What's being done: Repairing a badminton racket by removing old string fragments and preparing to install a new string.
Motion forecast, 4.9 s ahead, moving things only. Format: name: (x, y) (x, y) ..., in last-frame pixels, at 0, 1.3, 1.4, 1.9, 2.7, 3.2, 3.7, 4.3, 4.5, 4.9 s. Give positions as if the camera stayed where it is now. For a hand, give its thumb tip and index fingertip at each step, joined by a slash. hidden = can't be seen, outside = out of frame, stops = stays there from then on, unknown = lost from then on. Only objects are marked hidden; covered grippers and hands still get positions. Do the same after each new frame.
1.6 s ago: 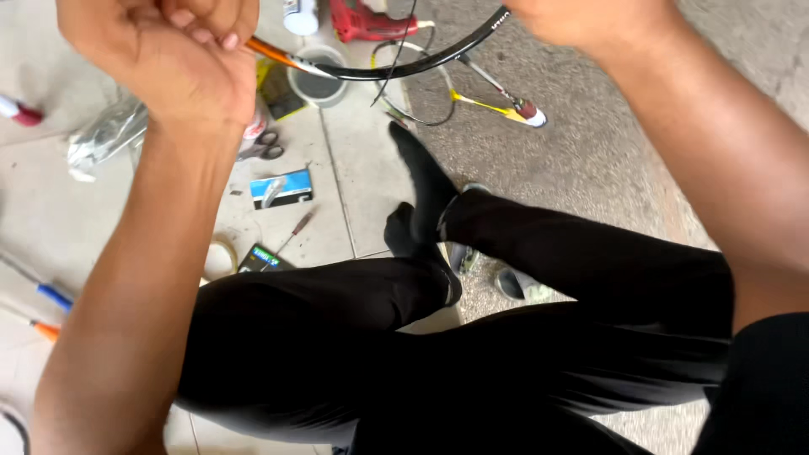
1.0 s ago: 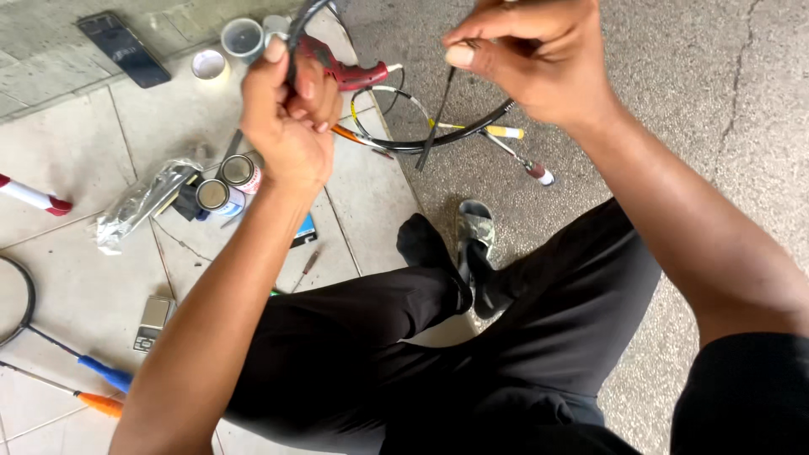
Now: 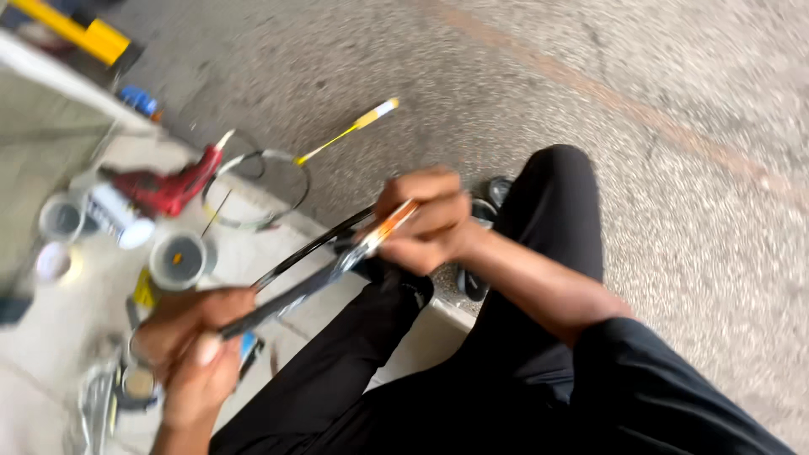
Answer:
black and orange badminton racket: (316, 268) (585, 130) (578, 126) (524, 118) (471, 201) (454, 242) (437, 248) (427, 252) stops
thin black fiber strip: hidden (622, 105) (608, 106) (539, 138) (604, 177) (575, 142) (581, 139) (550, 240) (545, 248) (526, 189)
left hand: (213, 328)/(244, 322) (561, 117)/(539, 131) (552, 118)/(530, 130) (492, 127)/(478, 144) (444, 213)/(424, 230) (437, 251)/(419, 266) (394, 266)/(408, 231) (396, 288)/(400, 262) (412, 303)/(417, 281) (460, 293)/(448, 272)
right hand: (376, 241)/(363, 239) (637, 112)/(641, 106) (628, 111)/(632, 104) (561, 124)/(562, 114) (627, 143)/(659, 151) (593, 111)/(606, 109) (622, 81)/(636, 87) (607, 172)/(590, 181) (601, 194)/(577, 201) (537, 156)/(536, 168)

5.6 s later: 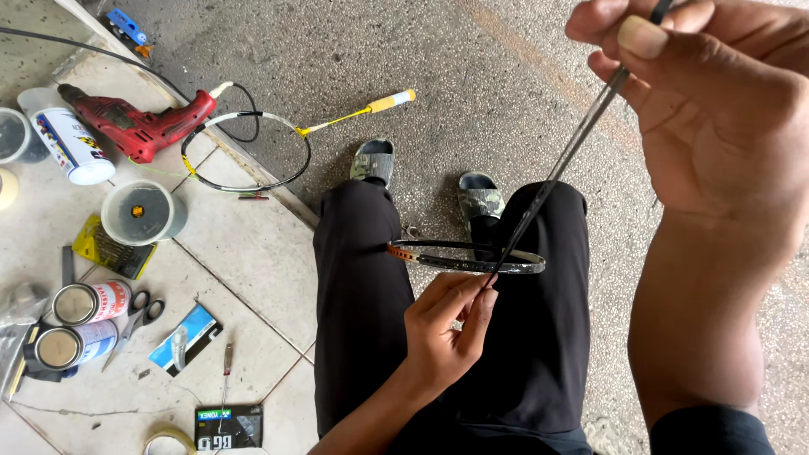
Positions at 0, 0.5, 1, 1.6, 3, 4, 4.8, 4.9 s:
thin black fiber strip: (575, 142) (543, 141) (535, 120) (529, 120) (497, 135) (479, 172) (466, 230) (466, 230)
left hand: (490, 293)/(495, 277) (491, 292)/(488, 280) (469, 285)/(467, 249) (482, 276)/(457, 272) (467, 282)/(450, 270) (479, 272)/(452, 268) (478, 283)/(459, 265) (479, 287)/(460, 267)
right hand: (632, 39)/(647, 49) (610, 12)/outside (585, 1)/outside outside (495, 25)/(538, 51) (468, 99)/(470, 94) (445, 202)/(451, 195) (445, 202)/(451, 195)

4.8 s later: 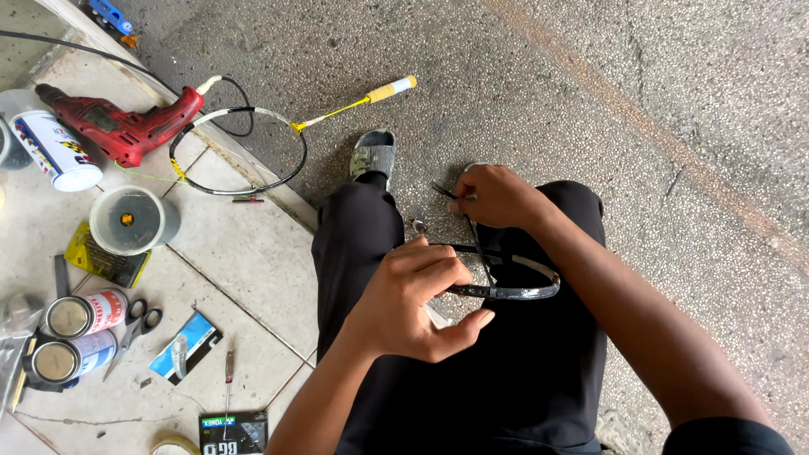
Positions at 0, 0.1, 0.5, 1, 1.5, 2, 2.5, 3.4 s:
black and orange badminton racket: (485, 273) (486, 274) (487, 274) (492, 272) (493, 270) (494, 273) (494, 280) (497, 260)
thin black fiber strip: (474, 234) (474, 233) (474, 233) (481, 252) (469, 246) hidden hidden (473, 312)
left hand: (490, 313)/(469, 291) (492, 319)/(470, 294) (494, 301)/(478, 273) (497, 302)/(487, 272) (496, 304)/(490, 287) (493, 302)/(491, 291) (490, 297)/(493, 285) (498, 266)/(494, 263)
right hand: (451, 204)/(458, 196) (451, 205)/(458, 196) (453, 204)/(458, 196) (457, 229)/(462, 229) (452, 228)/(458, 224) (456, 168)/(480, 159) (498, 317)/(482, 283) (452, 376)/(442, 366)

